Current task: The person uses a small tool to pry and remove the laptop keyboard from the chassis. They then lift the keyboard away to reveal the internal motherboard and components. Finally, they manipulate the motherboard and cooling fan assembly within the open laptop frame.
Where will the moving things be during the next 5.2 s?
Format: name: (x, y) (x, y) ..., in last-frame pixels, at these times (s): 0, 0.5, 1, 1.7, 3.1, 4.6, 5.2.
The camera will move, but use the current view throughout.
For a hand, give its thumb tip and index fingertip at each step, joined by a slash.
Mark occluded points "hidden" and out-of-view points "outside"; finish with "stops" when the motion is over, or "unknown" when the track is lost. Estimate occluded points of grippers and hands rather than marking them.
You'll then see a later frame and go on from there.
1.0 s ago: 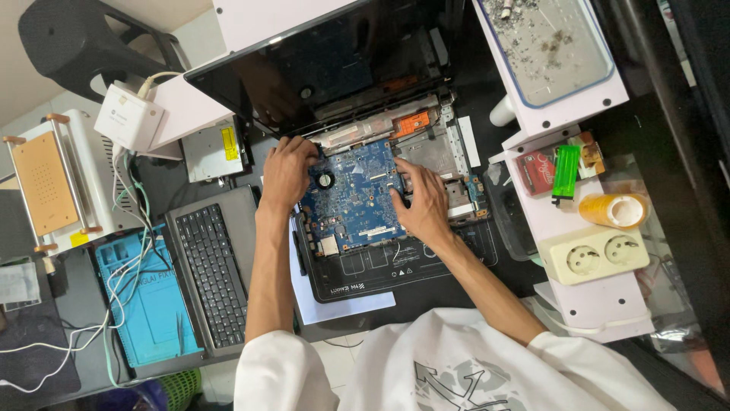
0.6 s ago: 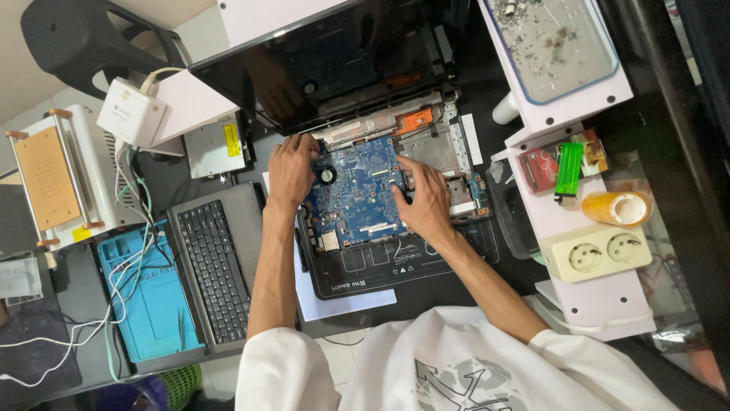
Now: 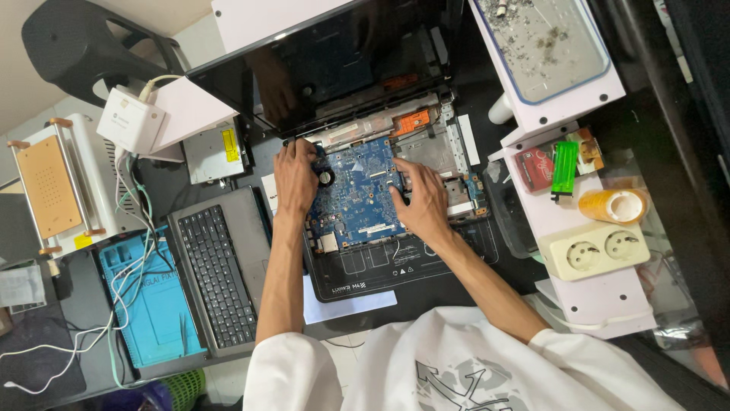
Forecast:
blue laptop motherboard with cooling fan: (354, 195) (353, 195) (355, 195) (355, 195) (348, 192) (375, 209) (382, 225)
left hand: (305, 163)/(310, 150) (308, 158)/(311, 153) (309, 168)/(315, 155) (299, 164)/(308, 146) (319, 228)/(311, 215) (348, 267)/(323, 248) (346, 279)/(316, 256)
right hand: (392, 190)/(399, 159) (392, 189)/(397, 161) (382, 195)/(399, 157) (378, 204)/(397, 156) (393, 191)/(394, 152) (428, 190)/(404, 152) (441, 215)/(419, 179)

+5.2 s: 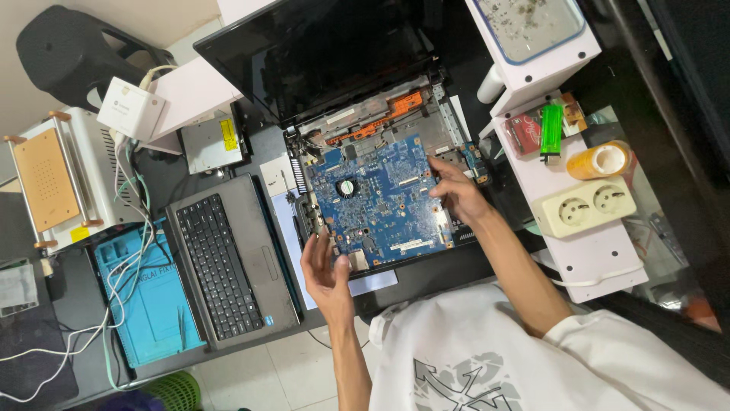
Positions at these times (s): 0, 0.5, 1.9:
blue laptop motherboard with cooling fan: (379, 204) (371, 257) (375, 172)
left hand: (345, 258)/(315, 238) (334, 276)/(303, 270) (338, 198)/(316, 181)
right hand: (436, 192)/(413, 160) (437, 233)/(407, 230) (419, 166)/(425, 126)

